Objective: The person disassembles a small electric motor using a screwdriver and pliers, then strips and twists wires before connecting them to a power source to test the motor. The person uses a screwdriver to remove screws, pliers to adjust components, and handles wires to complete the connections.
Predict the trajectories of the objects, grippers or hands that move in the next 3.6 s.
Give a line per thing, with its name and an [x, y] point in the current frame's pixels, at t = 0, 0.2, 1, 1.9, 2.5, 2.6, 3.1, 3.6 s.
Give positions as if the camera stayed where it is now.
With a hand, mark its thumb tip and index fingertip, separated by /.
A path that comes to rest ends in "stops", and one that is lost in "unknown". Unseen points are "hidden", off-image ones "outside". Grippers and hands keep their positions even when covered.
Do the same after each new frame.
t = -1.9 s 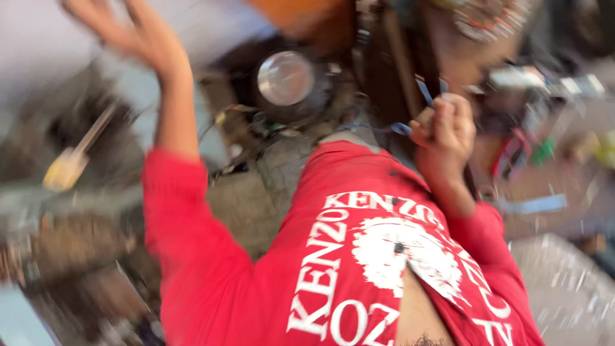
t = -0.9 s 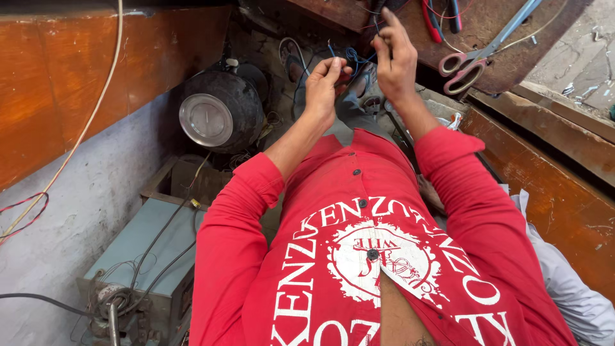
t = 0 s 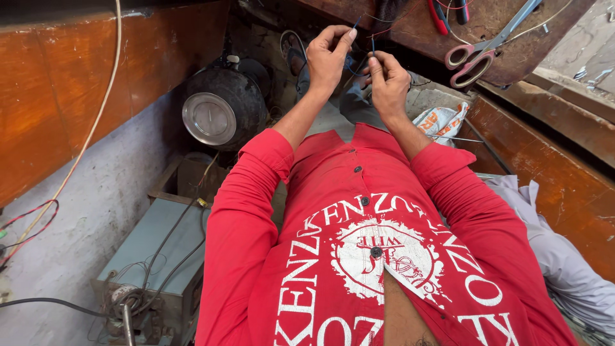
blue two-core test wire: [359, 60] [359, 59] [356, 60] [333, 41] [335, 39] [336, 38] [337, 38] [342, 29]
left hand: [356, 23]/[355, 24] [358, 18]/[357, 20] [359, 13]/[357, 17] outside outside/[315, 3] outside/[317, 6] outside/[325, 16] outside/[330, 9]
right hand: [371, 56]/[369, 52] [369, 58]/[367, 54] [368, 51]/[365, 51] [357, 48]/[351, 48] [360, 49]/[353, 48] [360, 48]/[353, 48] [364, 46]/[356, 45] [361, 11]/[354, 14]

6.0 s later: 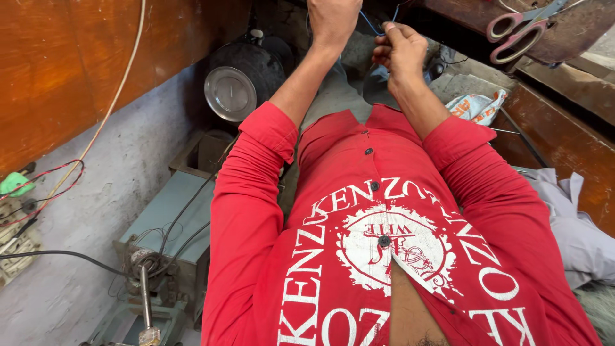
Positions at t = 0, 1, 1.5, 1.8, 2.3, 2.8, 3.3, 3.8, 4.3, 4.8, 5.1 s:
blue two-core test wire: [369, 23] [371, 21] [379, 30] [376, 30] [380, 30] [381, 31] [381, 33] [382, 34] [379, 34] [378, 36] [379, 40]
right hand: [387, 20]/[382, 21] [386, 1]/[385, 2] [393, 11]/[387, 13] [392, 12]/[385, 13] [393, 13]/[386, 15] [382, 4]/[381, 4] outside [393, 14]/[386, 15] [391, 13]/[385, 15] [391, 15]/[384, 16] [392, 21]/[385, 22]

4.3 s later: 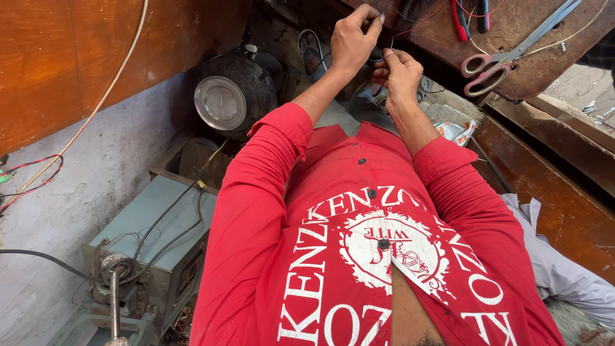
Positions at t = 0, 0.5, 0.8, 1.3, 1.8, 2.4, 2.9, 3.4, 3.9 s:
blue two-core test wire: [376, 60] [375, 62] [374, 65] [372, 63] [373, 62] [359, 61] [370, 43] [371, 40] [369, 33]
left hand: [386, 7]/[382, 12] [385, 5]/[380, 15] [385, 6]/[379, 16] [386, 3]/[378, 3] outside [345, 16]/[343, 17] outside outside outside
right hand: [387, 42]/[381, 44] [387, 44]/[380, 44] [387, 50]/[381, 50] [384, 48]/[381, 46] [374, 40]/[369, 36] [380, 54]/[379, 47] [391, 31]/[390, 25] [391, 24]/[394, 23] [387, 15]/[387, 14]

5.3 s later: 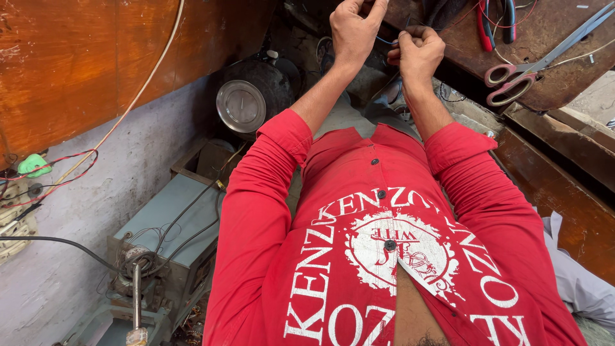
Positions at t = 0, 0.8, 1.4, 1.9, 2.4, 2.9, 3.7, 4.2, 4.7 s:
blue two-core test wire: [384, 41] hidden hidden [391, 48] [390, 55] [376, 91] [352, 97] [353, 95] [343, 100]
black power cord with white plug: [60, 240] [60, 240] [60, 240] [60, 240] [60, 240] [60, 240] [60, 240] [105, 259] [127, 230]
left hand: outside/[383, 8] outside outside outside/[394, 0] [388, 19]/[386, 17] [360, 96]/[362, 89] [352, 102]/[355, 98] [68, 195]/[54, 212] [113, 187]/[105, 190]

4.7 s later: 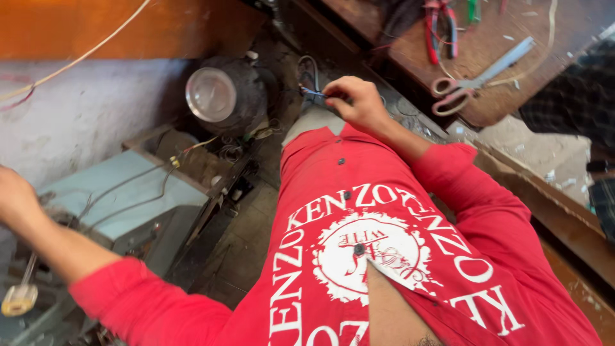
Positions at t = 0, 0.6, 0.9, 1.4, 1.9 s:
black power cord with white plug: [43, 199] [78, 131] [78, 131] hidden hidden
left hand: [39, 149]/[28, 151] [270, 97]/[260, 84] [361, 57]/[361, 42] [340, 3]/[347, 15] outside
right hand: [330, 103]/[328, 93] [382, 32]/[389, 32] [377, 42]/[381, 40] outside outside

